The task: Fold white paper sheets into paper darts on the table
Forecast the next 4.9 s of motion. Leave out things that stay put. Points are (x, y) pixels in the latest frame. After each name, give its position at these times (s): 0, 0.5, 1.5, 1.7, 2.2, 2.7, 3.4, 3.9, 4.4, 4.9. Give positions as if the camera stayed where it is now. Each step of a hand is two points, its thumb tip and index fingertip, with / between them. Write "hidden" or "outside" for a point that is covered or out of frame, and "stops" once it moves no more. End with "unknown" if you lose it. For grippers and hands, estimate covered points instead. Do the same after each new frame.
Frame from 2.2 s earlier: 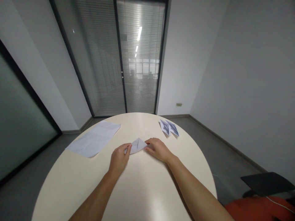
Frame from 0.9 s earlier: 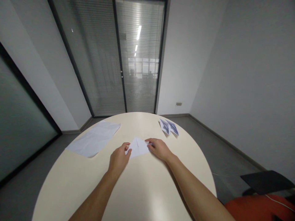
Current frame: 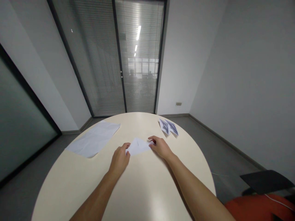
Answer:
left hand: (126, 152)/(130, 144) (126, 151)/(126, 145) (129, 150)/(128, 151) (131, 151)/(128, 152) (130, 152)/(129, 153) (131, 155)/(130, 154) (130, 153)/(130, 154) (130, 152)/(130, 152) (130, 152)/(130, 148) (130, 152)/(130, 149)
right hand: (151, 145)/(148, 139) (153, 145)/(149, 140) (152, 145)/(149, 143) (153, 145)/(149, 142) (151, 146)/(149, 144) (155, 147)/(150, 146) (152, 146)/(151, 148) (149, 148)/(149, 150) (152, 146)/(151, 149) (151, 146)/(152, 149)

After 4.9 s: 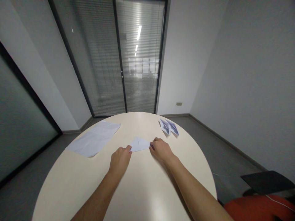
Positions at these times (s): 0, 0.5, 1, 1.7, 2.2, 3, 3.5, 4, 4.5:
right hand: (151, 146)/(152, 149) (151, 147)/(153, 149) (150, 148)/(153, 148) (154, 147)/(152, 148) (154, 147)/(152, 146) (151, 147)/(152, 147) (152, 144)/(151, 144) (153, 143)/(151, 142) (154, 140)/(150, 138)

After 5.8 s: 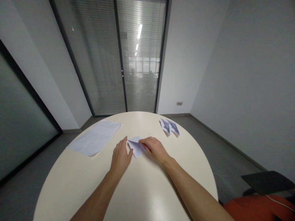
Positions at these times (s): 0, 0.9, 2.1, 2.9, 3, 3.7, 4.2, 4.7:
small folded white paper: (137, 147) (139, 145) (142, 152) (142, 152) (142, 153) (143, 153) (143, 153) (141, 150)
left hand: (130, 148)/(128, 137) (132, 150)/(134, 142) (139, 156)/(142, 154) (139, 156)/(141, 151) (140, 157)/(142, 150) (141, 160)/(142, 149) (140, 158)/(140, 148) (137, 156)/(138, 148)
right hand: (143, 145)/(139, 143) (142, 154)/(136, 149) (140, 162)/(139, 145) (140, 158)/(140, 143) (141, 160)/(140, 144) (140, 156)/(143, 140) (146, 146)/(144, 140) (147, 146)/(145, 141)

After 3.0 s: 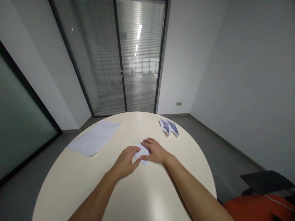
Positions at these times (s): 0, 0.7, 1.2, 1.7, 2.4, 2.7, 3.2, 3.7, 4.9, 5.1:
left hand: (140, 157)/(142, 151) (141, 160)/(142, 149) (140, 158)/(140, 148) (137, 156)/(138, 148) (137, 155)/(139, 148) (137, 155)/(139, 148) (137, 157)/(140, 152) (138, 158)/(141, 153) (135, 152)/(137, 151) (134, 151)/(135, 153)
right hand: (141, 160)/(140, 144) (140, 156)/(143, 140) (146, 146)/(144, 141) (146, 147)/(144, 141) (141, 161)/(140, 141) (140, 161)/(138, 141) (140, 163)/(139, 142) (141, 165)/(139, 144) (146, 150)/(147, 151) (146, 148)/(146, 150)

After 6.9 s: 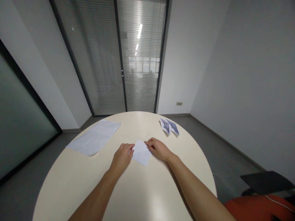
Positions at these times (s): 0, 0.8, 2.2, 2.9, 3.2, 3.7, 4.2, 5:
small folded white paper: (142, 153) (140, 156) (137, 153) (137, 153) (137, 154) (136, 154) (136, 151) (134, 149)
left hand: (132, 150)/(135, 146) (135, 152)/(140, 149) (134, 152)/(133, 145) (137, 158)/(135, 145) (134, 152)/(135, 146) (138, 162)/(136, 146) (136, 159)/(140, 149) (133, 159)/(141, 152)
right hand: (148, 147)/(144, 147) (145, 153)/(142, 150) (142, 160)/(139, 149) (143, 157)/(140, 151) stops

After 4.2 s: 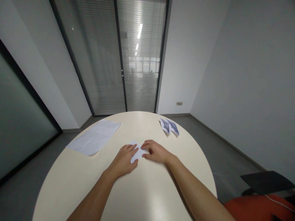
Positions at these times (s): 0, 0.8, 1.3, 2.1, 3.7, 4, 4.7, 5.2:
left hand: (136, 160)/(140, 149) (133, 159)/(141, 153) (135, 155)/(140, 154) (135, 154)/(140, 152) (137, 154)/(139, 151) stops

